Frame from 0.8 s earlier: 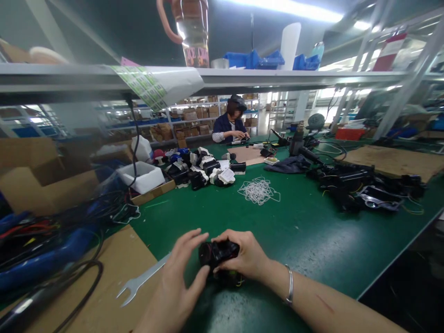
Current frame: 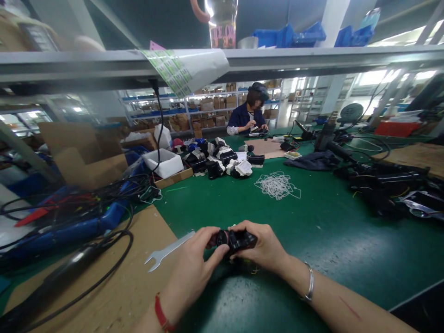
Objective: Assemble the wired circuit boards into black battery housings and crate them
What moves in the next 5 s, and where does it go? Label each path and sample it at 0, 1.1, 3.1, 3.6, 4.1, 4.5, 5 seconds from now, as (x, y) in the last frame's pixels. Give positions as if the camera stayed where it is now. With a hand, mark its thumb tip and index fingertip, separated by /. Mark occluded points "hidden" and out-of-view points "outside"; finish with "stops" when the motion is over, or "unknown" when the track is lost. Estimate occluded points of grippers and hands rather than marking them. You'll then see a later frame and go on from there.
black battery housing: (234, 241) (241, 240) (239, 260) (240, 257) (240, 255) (240, 253) (257, 222)
white cover with wired circuit board: (244, 263) (246, 262) (244, 277) (245, 278) (246, 280) (247, 281) (244, 267)
flat silver wrench: (169, 250) (165, 262) (200, 264) (204, 266) (208, 268) (201, 245) (182, 240)
left hand: (222, 246)/(226, 234) (156, 271)/(154, 269) (193, 282)/(190, 285) unknown
right hand: (231, 259)/(233, 233) (236, 254)/(248, 243) (238, 274)/(246, 265) unknown

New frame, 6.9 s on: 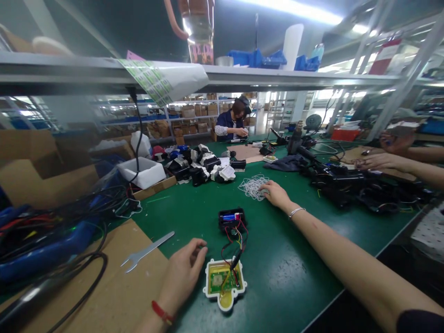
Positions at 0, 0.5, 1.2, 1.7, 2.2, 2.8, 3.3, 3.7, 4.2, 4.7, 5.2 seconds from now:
white cover with wired circuit board: (225, 281) (225, 281) (225, 281) (225, 281) (225, 281) (226, 280) (242, 282) (247, 291) (252, 278) stops
thin white gasket ring: hidden (271, 193) (250, 200) (222, 297) (233, 322) hidden hidden hidden (247, 264) (239, 227) (241, 227)
left hand: (207, 247)/(207, 250) (205, 248)/(207, 251) (203, 233)/(205, 227) (230, 306)/(222, 284) outside/(215, 315) (204, 298)/(212, 272) (215, 282)/(221, 281) (223, 269)/(227, 269) (233, 260)/(238, 264) (228, 231)/(231, 235) (233, 232)/(234, 239)
right hand: (264, 193)/(260, 191) (276, 195)/(277, 194) (260, 190)/(253, 188) (228, 323)/(209, 284) outside/(252, 319) (254, 289)/(240, 270) (266, 271)/(256, 268) (262, 268)/(258, 275) (251, 251)/(255, 256) (248, 228)/(254, 230) (248, 239)/(243, 240)

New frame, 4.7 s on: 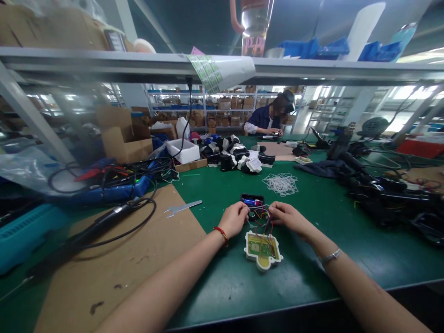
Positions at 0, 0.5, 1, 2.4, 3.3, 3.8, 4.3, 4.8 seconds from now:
thin white gasket ring: (258, 208) (260, 209) (261, 206) (251, 197) (254, 197) hidden hidden hidden
left hand: (248, 209)/(250, 214) (252, 211)/(252, 217) (257, 200)/(256, 205) (244, 196)/(242, 196) (246, 196)/(246, 197) stops
right hand: (267, 209)/(272, 215) (265, 220)/(260, 221) (260, 215)/(262, 216) (260, 200)/(264, 202) (262, 195)/(260, 192) (260, 196)/(258, 194) (259, 195)/(258, 190) (259, 193)/(258, 192)

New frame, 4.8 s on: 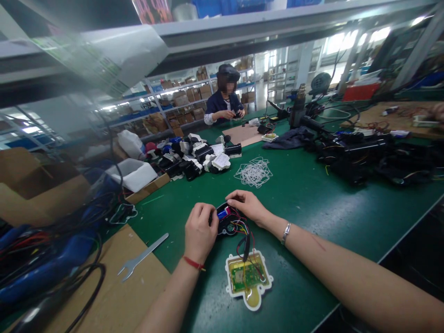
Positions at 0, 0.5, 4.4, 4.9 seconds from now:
left hand: (214, 211)/(216, 212) (218, 215)/(225, 206) unknown

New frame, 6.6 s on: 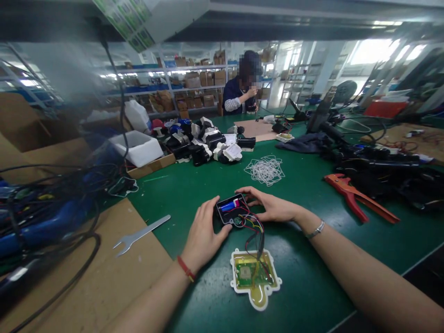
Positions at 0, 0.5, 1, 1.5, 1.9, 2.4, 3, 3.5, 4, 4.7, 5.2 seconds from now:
left hand: (229, 225)/(220, 199) (229, 220)/(222, 200) (225, 213)/(221, 201) (226, 216)/(222, 200) (234, 220)/(223, 201) (245, 222)/(219, 191) (243, 220)/(227, 199) (238, 223)/(229, 201) (240, 219)/(227, 197) (240, 227)/(228, 197) (239, 221)/(226, 198)
right hand: (251, 222)/(237, 193) (247, 232)/(236, 191) (244, 217)/(236, 191) (244, 216)/(236, 190) (244, 217)/(236, 190) (243, 217)/(233, 194) (243, 222)/(232, 197) (248, 223)/(234, 196) (246, 221)/(235, 196) (244, 222)/(234, 198) (242, 223)/(232, 198)

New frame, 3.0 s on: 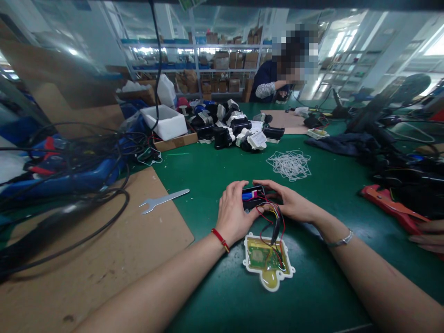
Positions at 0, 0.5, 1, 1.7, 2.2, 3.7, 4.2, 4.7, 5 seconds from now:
left hand: (263, 208)/(249, 184) (256, 209)/(251, 186) (259, 206)/(249, 182) (257, 213)/(250, 182) (258, 208)/(248, 183) (259, 208)/(250, 188) (259, 208)/(250, 188) (261, 210)/(249, 187) (259, 218)/(251, 188)

